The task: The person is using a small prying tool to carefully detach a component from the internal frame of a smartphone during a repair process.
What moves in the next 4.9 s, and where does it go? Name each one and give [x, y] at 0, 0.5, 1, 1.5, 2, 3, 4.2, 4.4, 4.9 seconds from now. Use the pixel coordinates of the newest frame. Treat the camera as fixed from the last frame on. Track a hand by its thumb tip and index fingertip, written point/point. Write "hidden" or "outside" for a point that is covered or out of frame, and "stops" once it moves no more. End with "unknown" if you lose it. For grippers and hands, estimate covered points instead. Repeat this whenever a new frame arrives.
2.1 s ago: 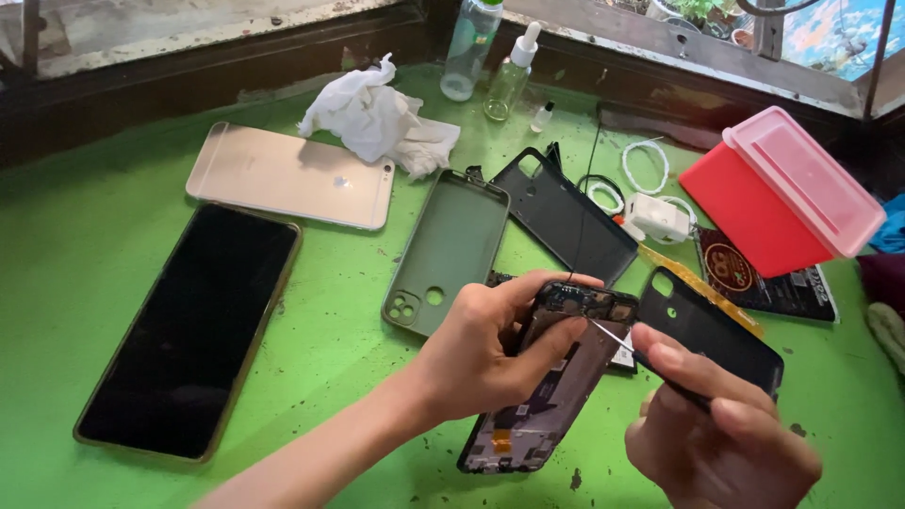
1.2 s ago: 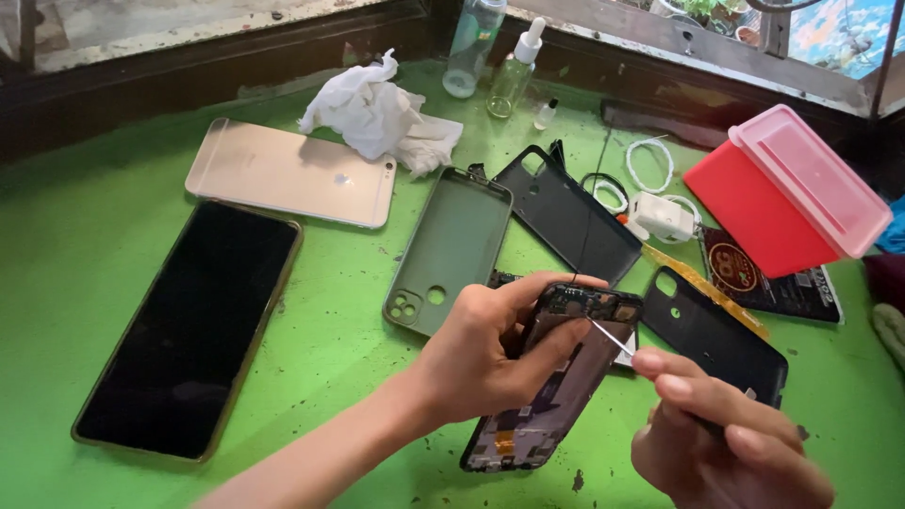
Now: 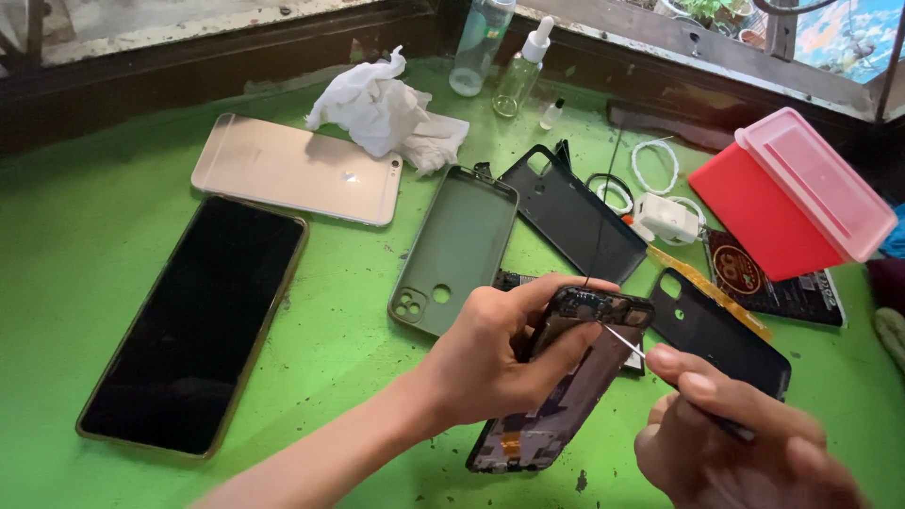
small black-handled screwdriver: [676, 382] [683, 385] [671, 389] [673, 399] [676, 391] [677, 385] [677, 396] [669, 400] [683, 395]
right hand: [678, 439]/[668, 394] [668, 385]/[773, 441] [674, 413]/[627, 397] [661, 396]/[766, 463] [687, 397]/[716, 395] [681, 395]/[756, 414] [684, 445]/[737, 419] [670, 407]/[710, 435] [694, 392]/[751, 425]

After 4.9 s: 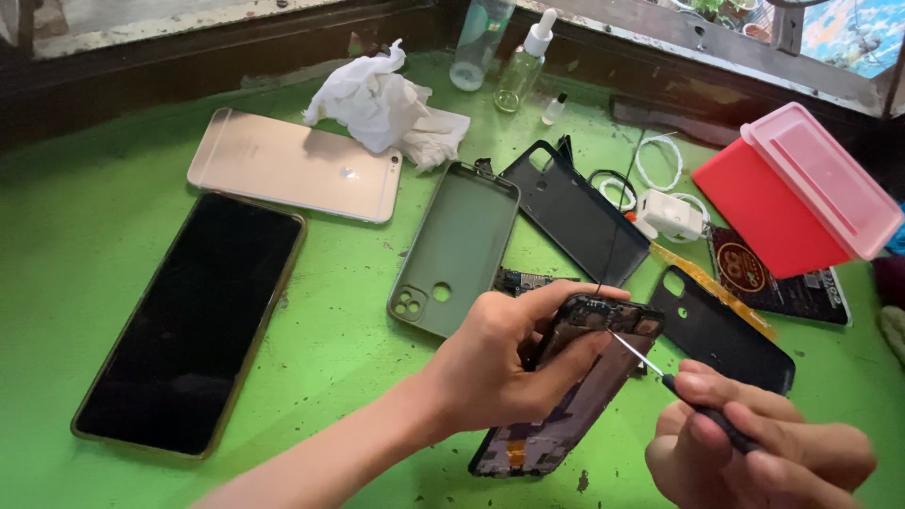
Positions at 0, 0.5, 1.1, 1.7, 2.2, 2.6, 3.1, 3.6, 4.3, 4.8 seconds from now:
small black-handled screwdriver: [687, 394] [689, 394] [693, 398] [694, 402] [698, 397] [699, 398] [700, 392] [732, 394] [703, 341] hidden
left hand: [601, 343]/[621, 302] [601, 343]/[623, 301] [600, 344]/[623, 301] [601, 345]/[624, 301] [602, 345]/[624, 302] [601, 346]/[622, 302] [603, 347]/[624, 303] [602, 346]/[622, 301] [592, 345]/[611, 259] [591, 340]/[608, 255]
right hand: [698, 392]/[757, 426] [720, 426]/[775, 456] [716, 406]/[747, 434] [689, 404]/[735, 430] [738, 416]/[787, 440] [722, 419]/[805, 449] [743, 424]/[800, 461] outside/[844, 474] [614, 304]/[614, 317] [605, 309]/[618, 314]

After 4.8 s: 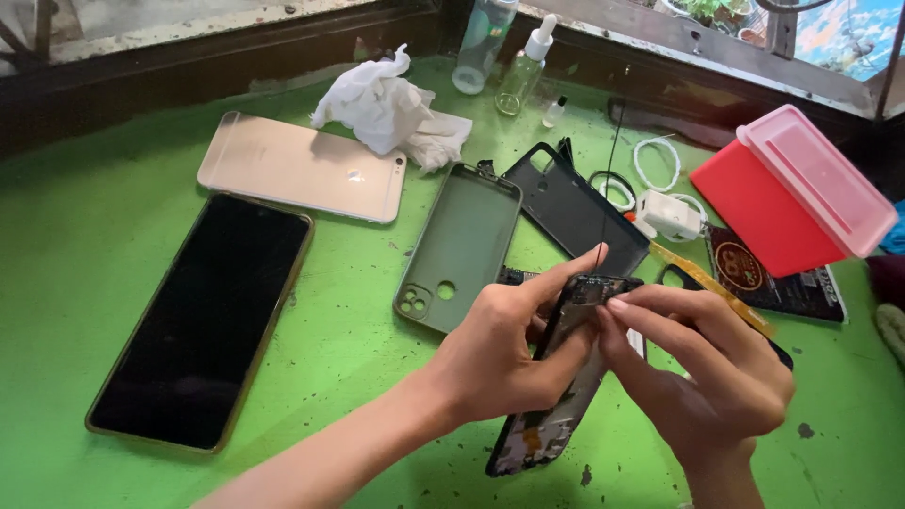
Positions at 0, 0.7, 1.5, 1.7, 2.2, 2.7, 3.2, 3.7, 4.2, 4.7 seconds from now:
disassembled smartphone frame: [564, 379] [567, 380] [569, 385] [568, 387] [573, 386] [578, 389] [574, 390] [553, 396] [558, 389] [557, 389]
small black-handled screwdriver: hidden hidden [721, 358] [731, 357] [687, 380] [696, 378] [689, 389] [715, 344] [704, 367] [698, 368]
left hand: [590, 333]/[606, 252] [591, 332]/[607, 253] [590, 337]/[612, 262] [592, 339]/[618, 264] [581, 341]/[608, 244] [586, 343]/[611, 244] [585, 344]/[611, 247] [566, 340]/[605, 251] stops
right hand: [603, 303]/[616, 308] [606, 301]/[617, 305] [604, 330]/[657, 381] [601, 334]/[672, 387] [605, 312]/[656, 352] [598, 325]/[682, 394] [602, 334]/[702, 399] [612, 328]/[696, 397] [620, 302]/[675, 326] [616, 310]/[657, 328]

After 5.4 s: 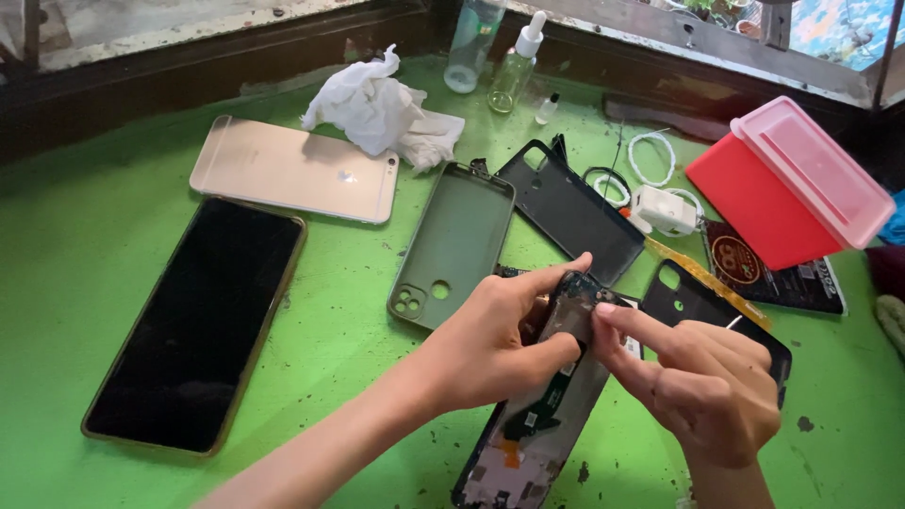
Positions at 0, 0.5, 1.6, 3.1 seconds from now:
disassembled smartphone frame: [546, 393] [546, 392] [559, 384] [507, 395]
left hand: [562, 339]/[596, 261] [563, 342]/[594, 251] [577, 343]/[595, 245] [554, 335]/[606, 309]
right hand: [589, 332]/[672, 384] [600, 327]/[690, 388] [602, 302]/[678, 381] [613, 301]/[626, 263]

